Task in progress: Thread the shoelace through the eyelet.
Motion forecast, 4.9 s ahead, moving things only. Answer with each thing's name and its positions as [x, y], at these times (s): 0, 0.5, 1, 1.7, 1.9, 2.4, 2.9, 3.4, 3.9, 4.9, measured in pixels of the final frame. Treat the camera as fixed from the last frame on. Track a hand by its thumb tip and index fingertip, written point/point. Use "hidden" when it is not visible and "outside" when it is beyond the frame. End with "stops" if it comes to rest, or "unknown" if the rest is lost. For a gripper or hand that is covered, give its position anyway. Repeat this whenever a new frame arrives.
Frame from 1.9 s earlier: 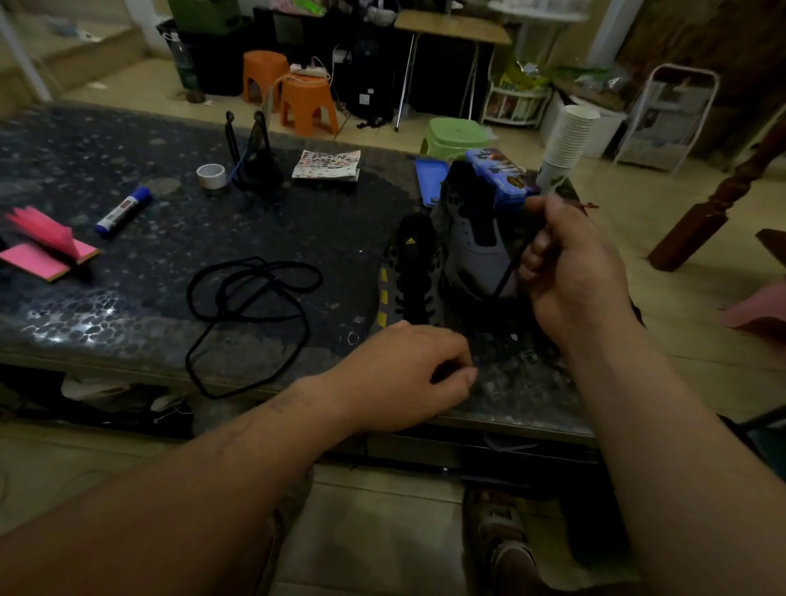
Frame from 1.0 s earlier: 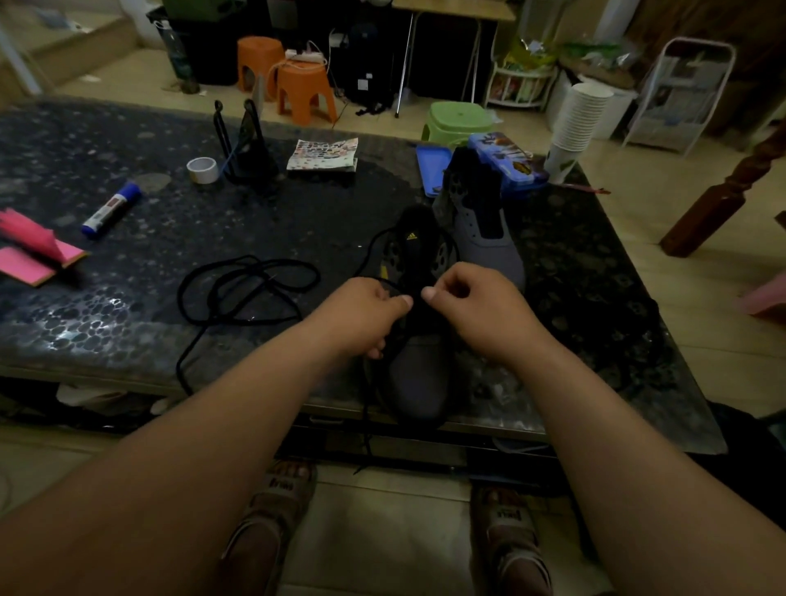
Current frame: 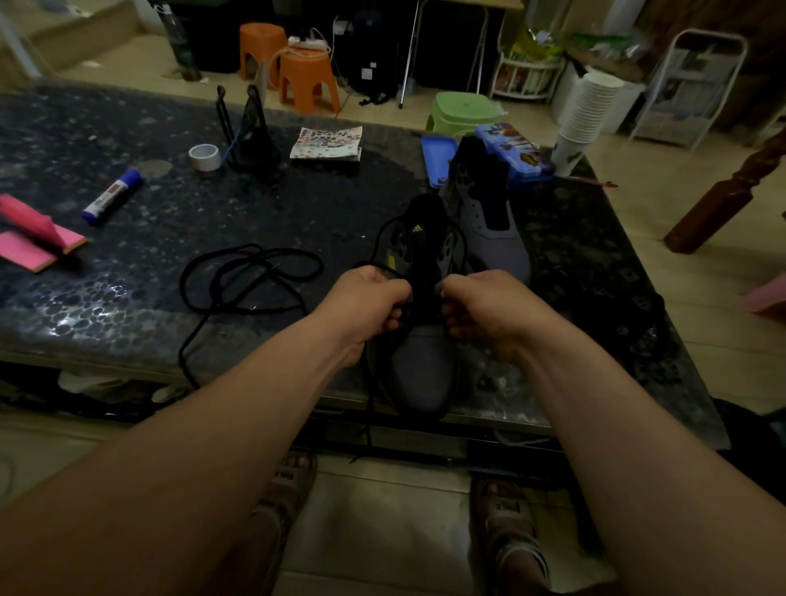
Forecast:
black shoelace: [420, 296] [424, 295] [422, 292] [452, 304] [467, 321] [488, 330] [456, 301] [429, 295] [443, 310] [403, 299]
left hand: [404, 292]/[398, 289] [417, 280]/[402, 291] [415, 289]/[403, 292] [416, 289]/[403, 293] [415, 289]/[401, 293] [414, 288]/[401, 294] [415, 289]/[400, 295] [416, 290]/[408, 291] [417, 290]/[402, 301] [384, 258]/[387, 264]
right hand: [437, 290]/[441, 298] [434, 284]/[439, 298] [426, 273]/[444, 301] [466, 301]/[475, 316] [473, 308]/[480, 334] [513, 257]/[515, 268] [468, 268]/[473, 284] [441, 291]/[458, 311] [502, 286]/[512, 305] [430, 285]/[450, 302]

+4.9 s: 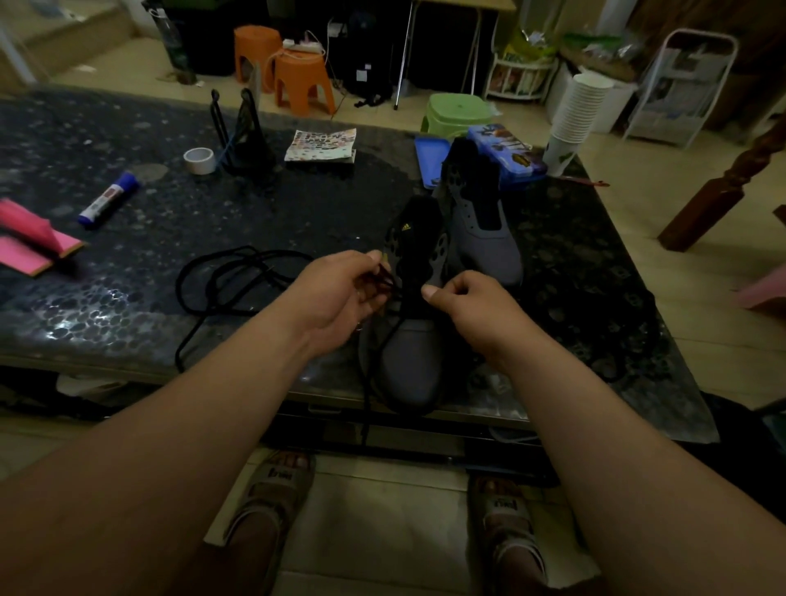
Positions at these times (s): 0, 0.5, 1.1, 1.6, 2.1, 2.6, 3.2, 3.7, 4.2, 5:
black shoelace: [395, 299] [394, 301] [403, 305] [395, 299] [398, 305] [369, 293] [375, 305] [398, 319] [388, 293] [367, 328]
left hand: [377, 259]/[379, 264] [398, 271]/[388, 293] [384, 273]/[387, 276] [385, 249]/[382, 260] [406, 280]/[388, 287] [340, 227]/[333, 231] [377, 248]/[355, 256] [390, 293]/[375, 299] [366, 263]/[362, 265] [354, 252]/[337, 253]
right hand: [422, 285]/[442, 301] [407, 278]/[435, 294] [443, 284]/[464, 306] [424, 282]/[448, 309] [424, 283]/[449, 308] [425, 283]/[452, 309] [423, 284]/[452, 311] [421, 291]/[445, 314] [417, 322]/[443, 321] [418, 325]/[445, 326]

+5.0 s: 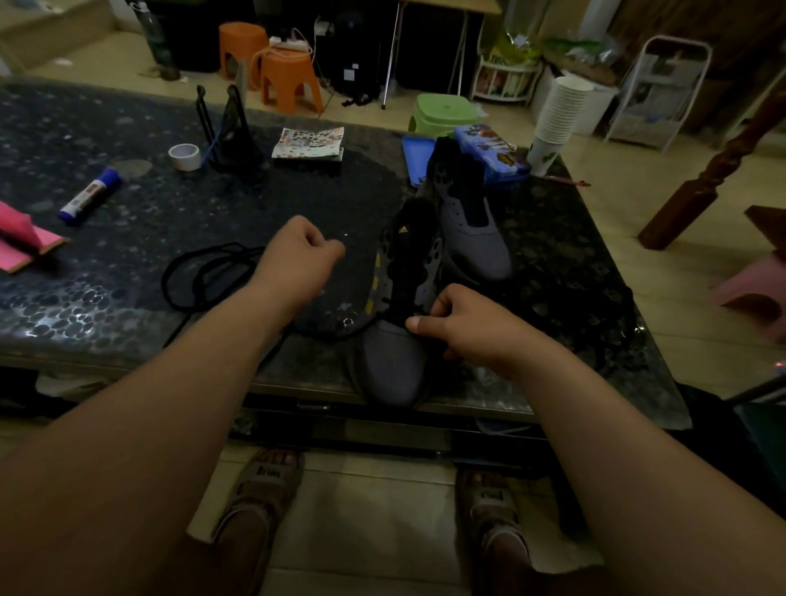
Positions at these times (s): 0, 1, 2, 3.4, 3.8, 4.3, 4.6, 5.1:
black shoelace: [356, 323] [404, 299] [412, 303] [417, 313] [428, 312] [440, 316] [431, 312] [459, 337]
left hand: [342, 247]/[325, 249] [377, 268]/[375, 259] [396, 303]/[391, 291] [398, 307]/[381, 313] stops
right hand: [406, 319]/[433, 319] [461, 270]/[463, 263] [424, 293]/[425, 311] [421, 306]/[431, 328] [434, 301]/[446, 315] [450, 266]/[459, 287] [430, 297]/[454, 318] [483, 256]/[493, 271]

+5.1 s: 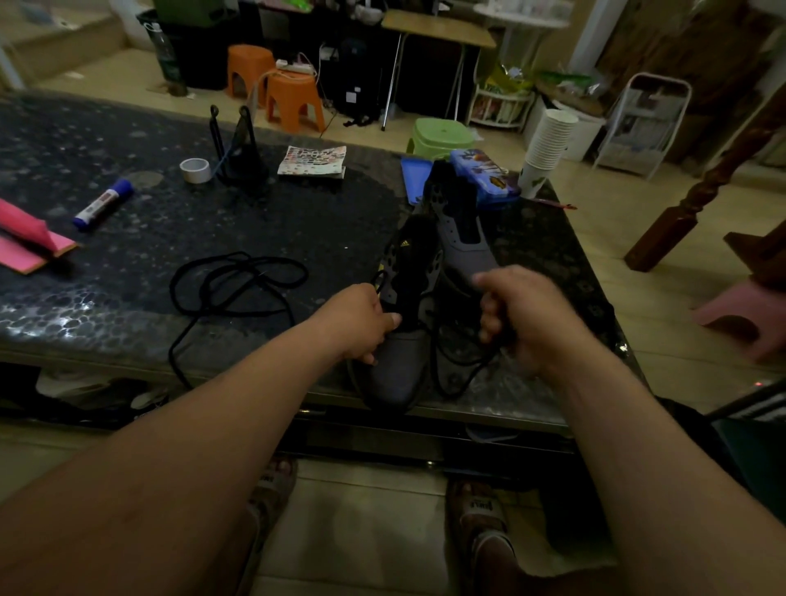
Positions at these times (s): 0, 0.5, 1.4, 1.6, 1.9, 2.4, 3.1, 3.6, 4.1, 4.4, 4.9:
black shoelace: [451, 343] [465, 345] [409, 312] [404, 315] [397, 316] [395, 315] [383, 314] [371, 303] [355, 315] [385, 314] [353, 316]
left hand: [395, 315]/[380, 319] [396, 315]/[379, 320] [390, 301]/[380, 310] [400, 301]/[382, 318] [391, 307]/[387, 320] [388, 298]/[384, 309] [374, 309]/[374, 306] [357, 281]/[354, 282] [359, 269]/[354, 275] [376, 295]/[352, 307] [358, 277]/[343, 287]
right hand: [474, 269]/[483, 283] [502, 253]/[511, 266] [419, 297]/[430, 316] [407, 309]/[428, 321] [410, 305]/[427, 320] [409, 303]/[424, 320] [409, 305]/[431, 322] [413, 304]/[435, 322] [408, 308]/[429, 323] stops

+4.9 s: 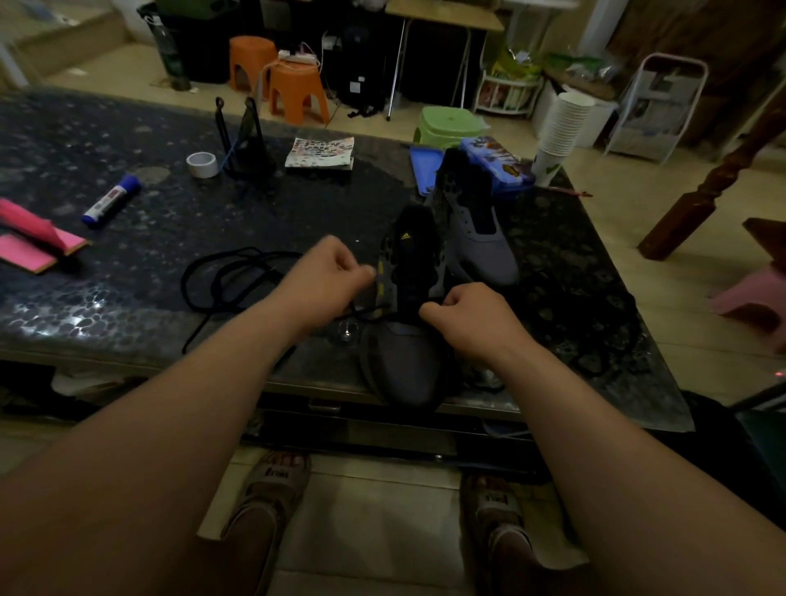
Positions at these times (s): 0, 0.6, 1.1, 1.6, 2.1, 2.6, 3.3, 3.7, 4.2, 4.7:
black shoelace: [368, 311] [366, 316] [344, 318] [411, 321] [435, 304] [370, 268] [418, 327] [384, 308] [446, 360] [422, 321]
left hand: [373, 271]/[358, 281] [361, 271]/[351, 272] [325, 245]/[322, 243] [395, 333]/[368, 334] [419, 306]/[411, 297] [429, 330]/[422, 318] [466, 279]/[434, 306] [406, 334]/[380, 335] [424, 336]/[380, 313] [395, 315]/[379, 330]
right hand: [423, 306]/[447, 322] [424, 309]/[451, 329] [424, 309]/[448, 323] [435, 342]/[451, 349] [462, 290]/[457, 284] [391, 357]/[432, 335] [398, 333]/[442, 332] [437, 303]/[451, 341] [441, 422]/[466, 445] [426, 319]/[442, 334]

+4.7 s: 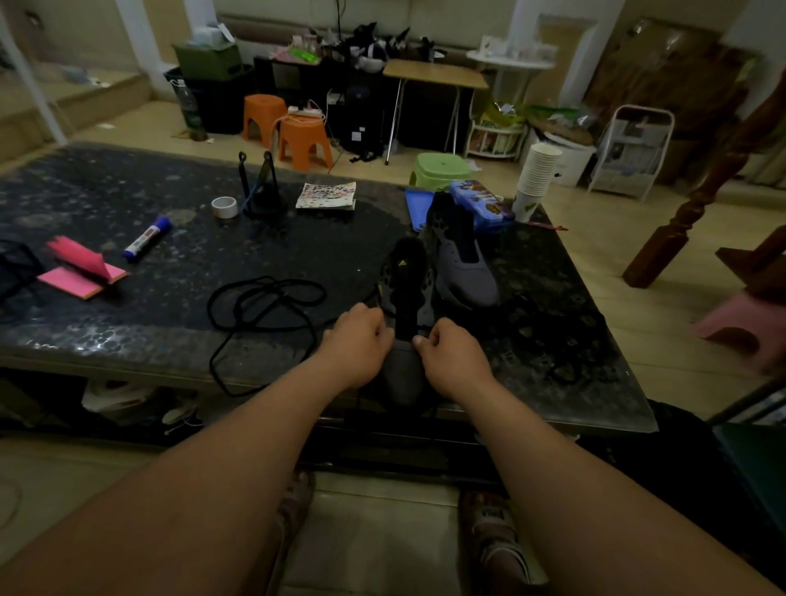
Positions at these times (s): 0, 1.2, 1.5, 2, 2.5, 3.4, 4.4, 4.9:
black shoelace: [414, 334] [395, 336] [448, 363] [413, 338] [448, 363] [443, 350] [433, 375] [432, 412]
left hand: [391, 329]/[377, 341] [382, 325]/[382, 340] [417, 346]/[388, 330] [398, 340]/[385, 350] [411, 343]/[385, 335] [386, 338]/[372, 341] [377, 331]/[368, 339] [399, 333]/[384, 342]
right hand: [417, 333]/[431, 346] [421, 333]/[440, 351] [450, 380]/[461, 391] [423, 334]/[438, 347] [447, 380]/[469, 382] [441, 358]/[449, 366] [437, 331]/[441, 348] [437, 331]/[445, 346]

